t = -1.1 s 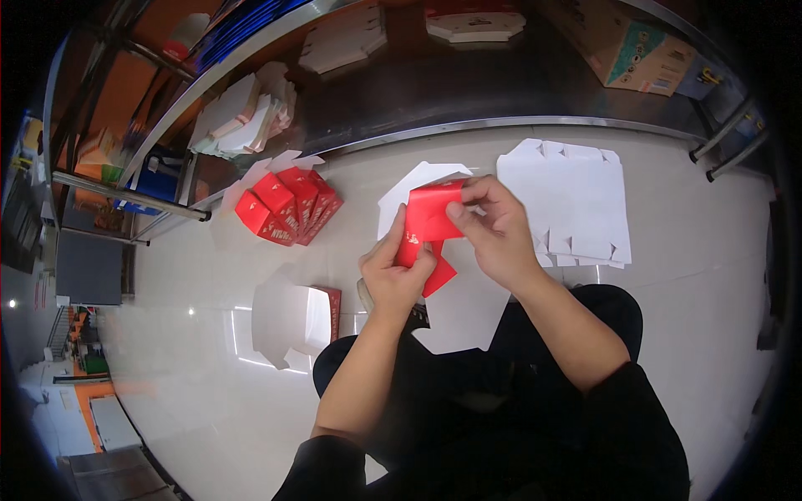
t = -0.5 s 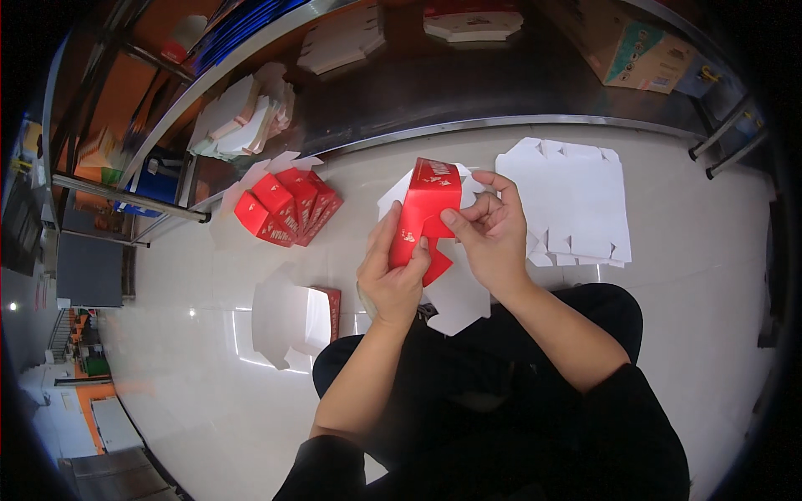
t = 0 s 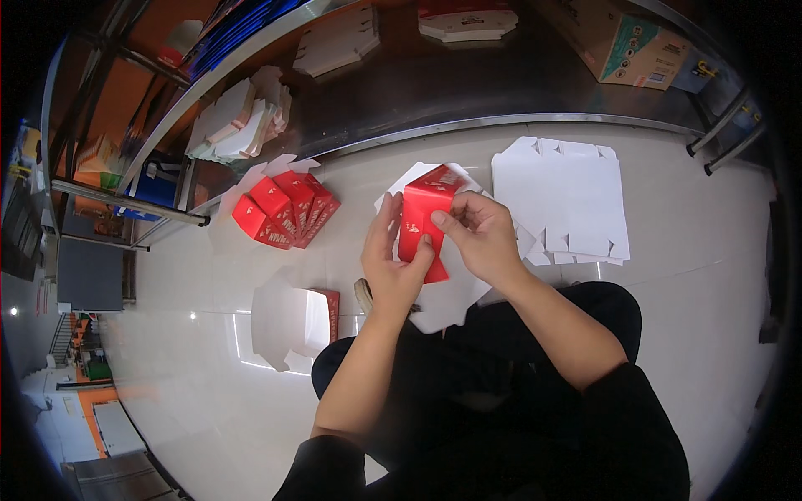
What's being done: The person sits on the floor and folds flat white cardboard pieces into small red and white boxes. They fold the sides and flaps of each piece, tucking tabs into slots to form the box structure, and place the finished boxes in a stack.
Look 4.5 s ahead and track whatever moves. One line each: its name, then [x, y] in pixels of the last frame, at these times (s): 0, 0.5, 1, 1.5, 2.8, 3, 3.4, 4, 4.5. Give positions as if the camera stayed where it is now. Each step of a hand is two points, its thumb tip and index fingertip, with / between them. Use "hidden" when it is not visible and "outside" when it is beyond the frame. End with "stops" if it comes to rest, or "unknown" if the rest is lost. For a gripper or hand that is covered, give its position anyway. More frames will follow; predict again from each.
red and white cardboard box: [434, 232] [438, 201] [441, 204] [436, 203] [297, 314] [289, 310] [294, 318] stops
red and white cardboard box with beige lid: [401, 185] [401, 185] [401, 185] [401, 185] [401, 185] [408, 260] [418, 255] [443, 228] [438, 199]
left hand: [426, 239]/[381, 193] [395, 222]/[357, 196] [397, 225]/[362, 197] [427, 243]/[401, 195] [296, 349]/[297, 351] [289, 342]/[290, 346] [276, 351]/[276, 357] [463, 239]/[421, 209] [432, 228]/[430, 215]
right hand: [435, 217]/[438, 212] [448, 246]/[449, 237] [446, 232]/[450, 229] [436, 240]/[448, 230] [429, 298]/[438, 270] [439, 298]/[449, 284] [443, 288]/[455, 283] [476, 240]/[488, 222] [450, 252]/[441, 215]

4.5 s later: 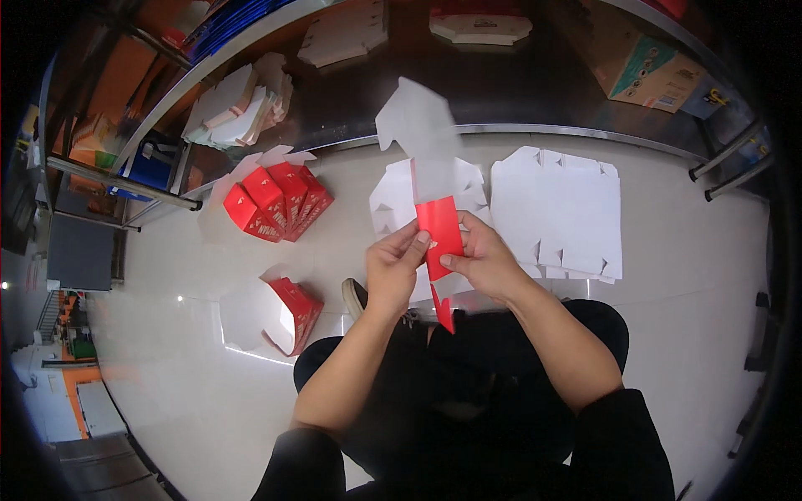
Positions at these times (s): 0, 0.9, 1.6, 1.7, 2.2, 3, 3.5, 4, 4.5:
red and white cardboard box with beige lid: [435, 213] [457, 201] [471, 219] [468, 207] [463, 207] [463, 212] [464, 219] [476, 212] [455, 238]
left hand: [425, 234]/[424, 219] [427, 230]/[424, 212] [435, 252]/[436, 224] [427, 242]/[423, 217] [442, 249]/[421, 209] [424, 240]/[394, 206] [418, 238]/[391, 207] [431, 237]/[412, 198] [425, 237]/[424, 225]
right hand: [442, 259]/[435, 220] [437, 252]/[460, 203] [488, 195]/[491, 189] [481, 204]/[486, 198] [467, 213]/[467, 203] [452, 230]/[460, 225] [441, 240]/[459, 244] [449, 231]/[454, 217] [451, 243]/[443, 234]

